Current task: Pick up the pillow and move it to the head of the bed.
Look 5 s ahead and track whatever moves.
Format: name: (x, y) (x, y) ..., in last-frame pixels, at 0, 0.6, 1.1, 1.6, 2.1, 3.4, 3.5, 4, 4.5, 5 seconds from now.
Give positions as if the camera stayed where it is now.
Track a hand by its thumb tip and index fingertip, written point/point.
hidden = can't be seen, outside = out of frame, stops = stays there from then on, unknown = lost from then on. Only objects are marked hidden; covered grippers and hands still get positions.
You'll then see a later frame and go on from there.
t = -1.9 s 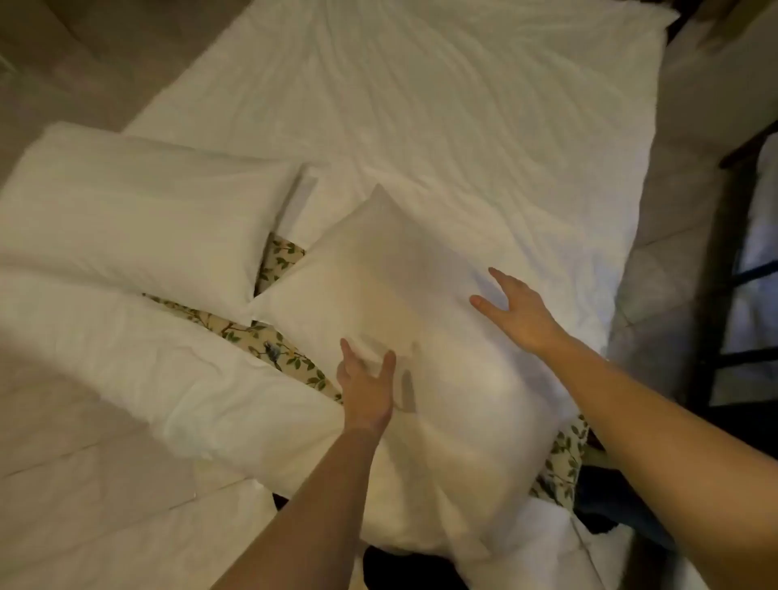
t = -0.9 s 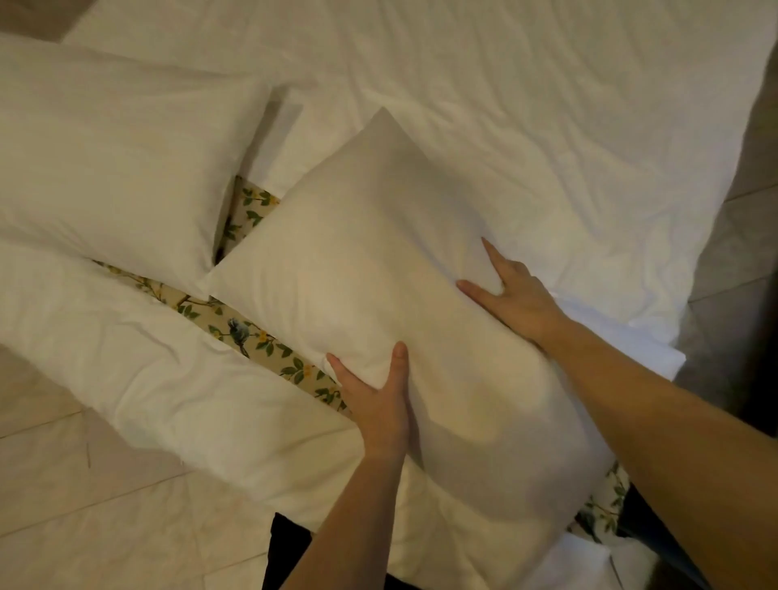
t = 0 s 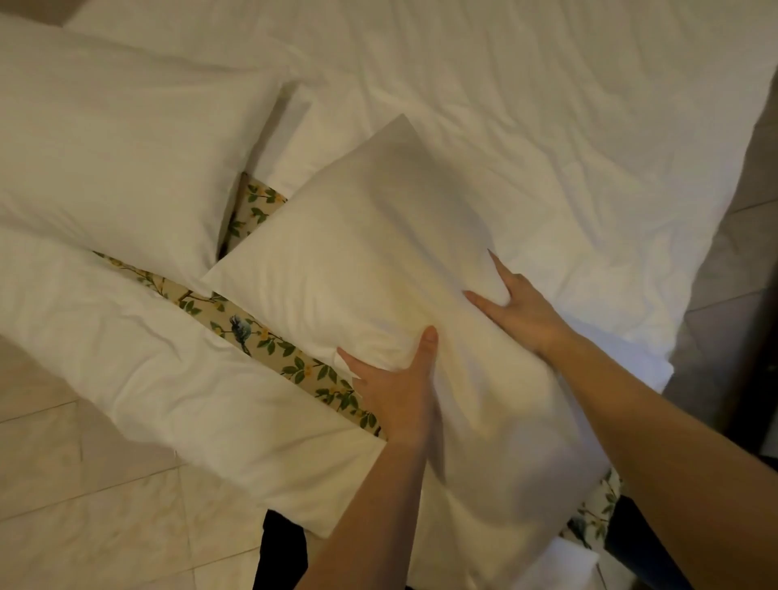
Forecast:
white pillow: (438, 335) (400, 381) (324, 437) (309, 431) (154, 456) outside outside outside outside outside
left hand: (435, 328)/(340, 346) (388, 363)/(269, 305) (290, 420)/(219, 361) (277, 413)/(220, 357) (105, 438)/(68, 363) outside outside outside outside outside
right hand: (463, 287)/(487, 246) (419, 335)/(511, 262) (330, 415)/(383, 365) (319, 410)/(389, 353) (111, 425)/(245, 317) outside outside outside outside outside

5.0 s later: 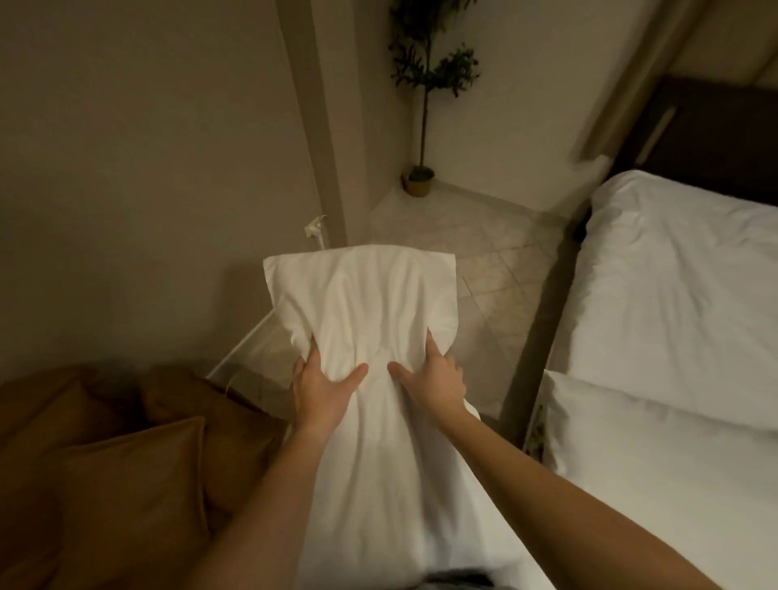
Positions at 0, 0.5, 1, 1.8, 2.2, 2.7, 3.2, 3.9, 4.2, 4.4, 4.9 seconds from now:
white pillow: (379, 401) (409, 284) (448, 213) (558, 161) (599, 145) (642, 139) (693, 139) (775, 127) outside outside outside
left hand: (369, 364)/(317, 339) (406, 245)/(374, 229) (452, 176)/(434, 162) (571, 128)/(557, 118) (613, 120)/(612, 95) (664, 112)/(673, 97) (719, 113)/(728, 101) outside outside outside outside
right hand: (389, 360)/(428, 326) (420, 244)/(460, 237) (467, 181)/(506, 182) (584, 134)/(620, 138) (625, 124)/(668, 128) (672, 121)/(711, 127) (726, 121)/(766, 130) outside outside outside outside

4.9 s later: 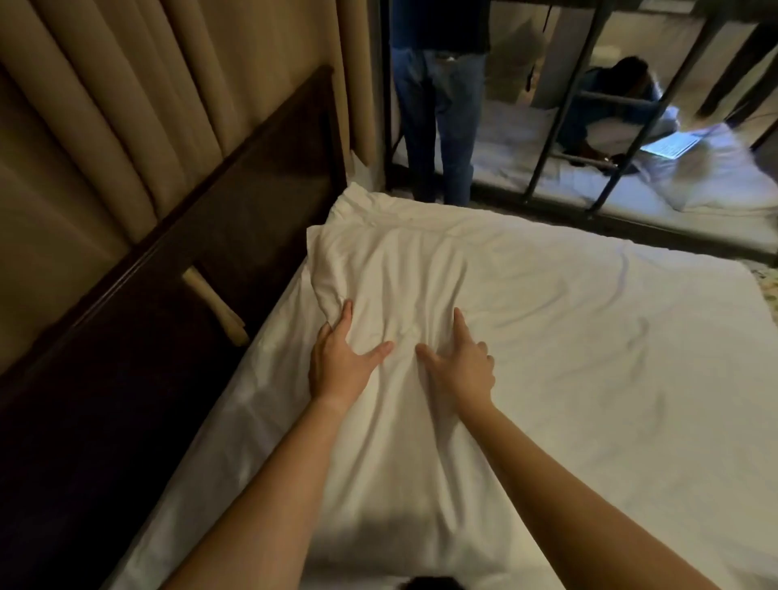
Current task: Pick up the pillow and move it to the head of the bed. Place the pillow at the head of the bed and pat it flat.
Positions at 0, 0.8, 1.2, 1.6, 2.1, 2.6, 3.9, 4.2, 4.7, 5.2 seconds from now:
white pillow: (405, 375) (407, 259) (375, 244) (359, 245) (361, 257) stops
left hand: (394, 343)/(347, 299) (400, 209)/(368, 174) (367, 189)/(352, 169) (347, 206)/(332, 185) (342, 220)/(326, 206) (353, 211)/(349, 195) (354, 201)/(351, 188) (351, 192)/(349, 181) (346, 229)/(345, 213) (333, 227)/(331, 210)
right hand: (421, 341)/(463, 308) (423, 212)/(467, 194) (384, 200)/(422, 191) (363, 206)/(396, 196) (365, 224)/(393, 213) (366, 208)/(377, 197) (384, 205)/(398, 196) (391, 203)/(410, 200) (367, 234)/(384, 224) (373, 235)/(395, 228)

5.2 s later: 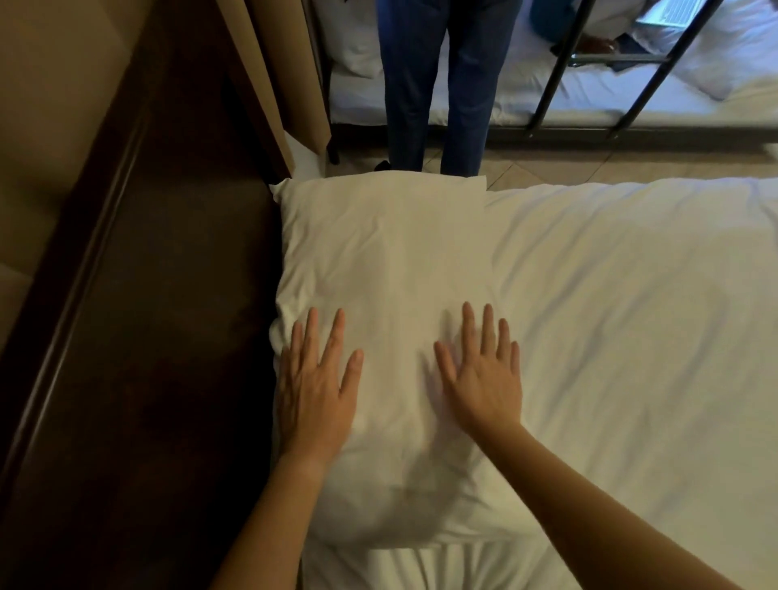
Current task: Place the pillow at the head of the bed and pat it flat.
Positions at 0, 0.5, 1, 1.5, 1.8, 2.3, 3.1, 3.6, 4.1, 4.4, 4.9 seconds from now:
left hand: (356, 354)/(336, 313) (359, 419)/(337, 379) (347, 428)/(322, 389) (363, 448)/(343, 407) (363, 445)/(343, 406) (412, 427)/(393, 384) outside outside outside outside unknown
right hand: (444, 341)/(472, 305) (434, 407)/(456, 365) (465, 421)/(497, 381) (433, 457)/(460, 406) (460, 454)/(491, 408) (501, 447)/(532, 397) outside outside outside outside unknown

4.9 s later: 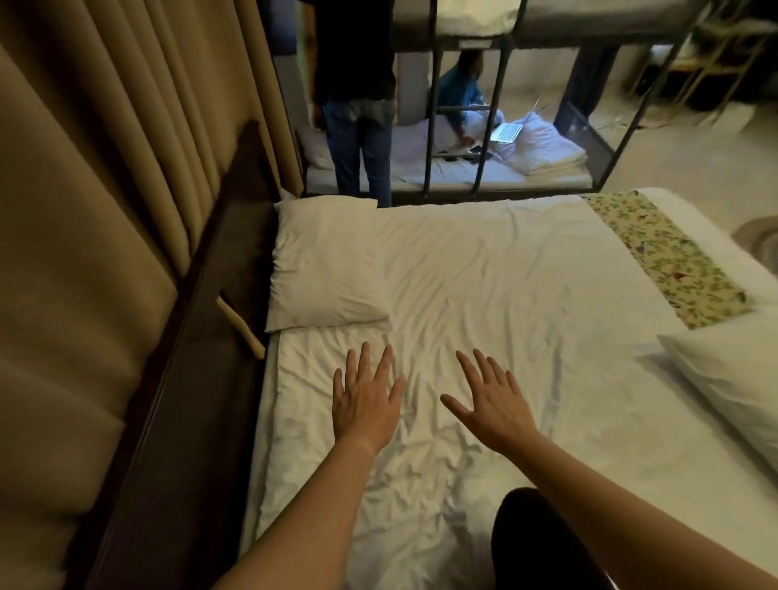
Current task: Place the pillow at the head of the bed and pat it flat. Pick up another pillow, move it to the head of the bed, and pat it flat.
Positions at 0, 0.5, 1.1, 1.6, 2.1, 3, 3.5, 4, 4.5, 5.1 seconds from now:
left hand: (398, 374)/(386, 341) (502, 434)/(478, 391) (727, 563)/(679, 493) outside outside outside outside outside outside outside
right hand: (444, 392)/(463, 348) (542, 451)/(554, 391) outside outside outside outside outside outside outside outside

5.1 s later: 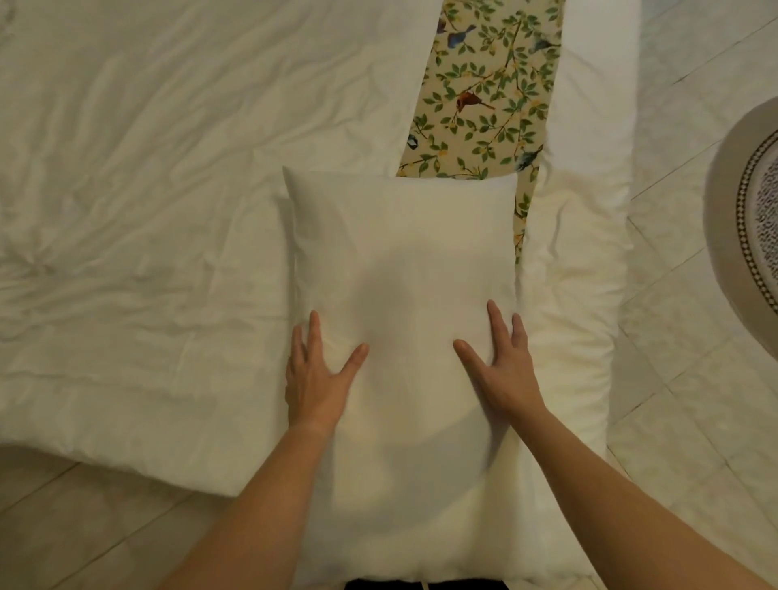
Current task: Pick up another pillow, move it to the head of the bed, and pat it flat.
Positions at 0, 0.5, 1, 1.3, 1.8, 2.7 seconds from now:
white pillow: (407, 365) (409, 369) (409, 397) (406, 422) (292, 539) outside
left hand: (364, 346)/(313, 312) (375, 345)/(321, 317) (393, 371)/(319, 342) (383, 416)/(285, 378) outside outside
right hand: (457, 341)/(492, 300) (439, 343)/(477, 297) (429, 375)/(477, 316) (425, 422)/(482, 333) outside/(327, 422) outside

